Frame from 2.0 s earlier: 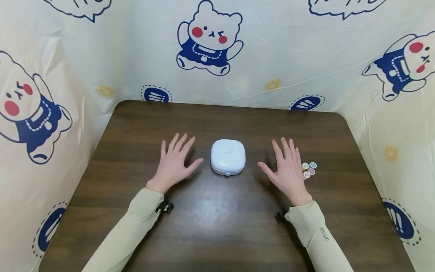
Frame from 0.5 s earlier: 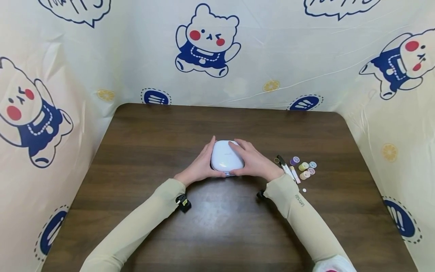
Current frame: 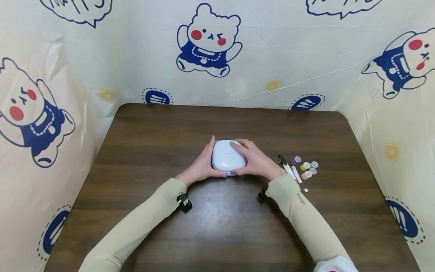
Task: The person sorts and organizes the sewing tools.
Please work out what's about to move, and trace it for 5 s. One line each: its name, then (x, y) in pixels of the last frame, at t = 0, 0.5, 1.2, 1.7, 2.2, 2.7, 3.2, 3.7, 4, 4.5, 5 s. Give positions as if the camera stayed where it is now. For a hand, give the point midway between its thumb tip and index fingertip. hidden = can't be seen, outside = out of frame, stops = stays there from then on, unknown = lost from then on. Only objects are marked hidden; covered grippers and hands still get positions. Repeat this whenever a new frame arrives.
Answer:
right hand: (225, 157) (226, 155) (233, 139) (238, 130) (241, 128) (241, 130) (240, 137) (236, 155) (231, 162) stops

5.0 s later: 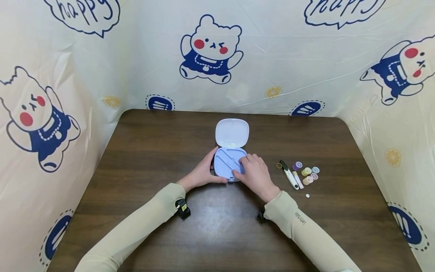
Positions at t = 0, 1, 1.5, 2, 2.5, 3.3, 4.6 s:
lavender insert tray: (231, 163) (231, 162) (240, 161) (252, 158) (267, 152) (269, 140) (267, 143)
right hand: (231, 168) (232, 167) (240, 166) (252, 163) (267, 158) (269, 144) (267, 147)

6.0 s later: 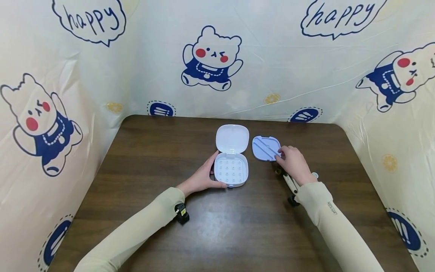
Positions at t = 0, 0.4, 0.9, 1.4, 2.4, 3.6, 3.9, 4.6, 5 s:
orange thread spool: hidden hidden hidden hidden (313, 182) (314, 182) (317, 181) (301, 173) (286, 171)
right hand: (272, 154) (277, 160) (289, 168) (305, 172) (308, 184) (308, 184) (311, 183) (296, 176) (281, 174)

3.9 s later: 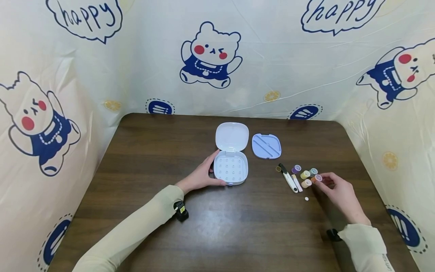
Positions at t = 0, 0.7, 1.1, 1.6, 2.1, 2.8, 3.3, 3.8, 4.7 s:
orange thread spool: (317, 179) (301, 172) (286, 169) (271, 166) (255, 162) (239, 160) (232, 158) (224, 157) (221, 158)
right hand: (311, 180) (296, 174) (281, 172) (265, 168) (249, 164) (232, 162) (225, 160) (218, 160) (215, 159)

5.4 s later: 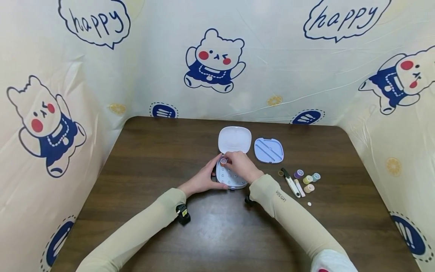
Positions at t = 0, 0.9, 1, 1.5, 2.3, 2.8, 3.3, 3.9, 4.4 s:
right hand: (217, 163) (218, 161) (217, 161) (217, 162) (230, 161) (244, 165) (261, 168) (283, 173) (304, 174)

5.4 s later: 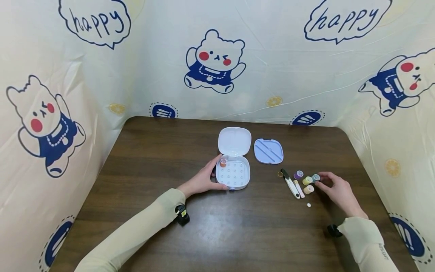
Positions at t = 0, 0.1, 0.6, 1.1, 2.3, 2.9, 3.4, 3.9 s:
pale blue-green thread spool: (315, 178) (316, 179) (315, 178) (318, 177) (295, 169) (273, 165) (260, 163) (246, 162)
right hand: (311, 180) (311, 180) (310, 179) (313, 178) (290, 171) (268, 167) (255, 164) (240, 163)

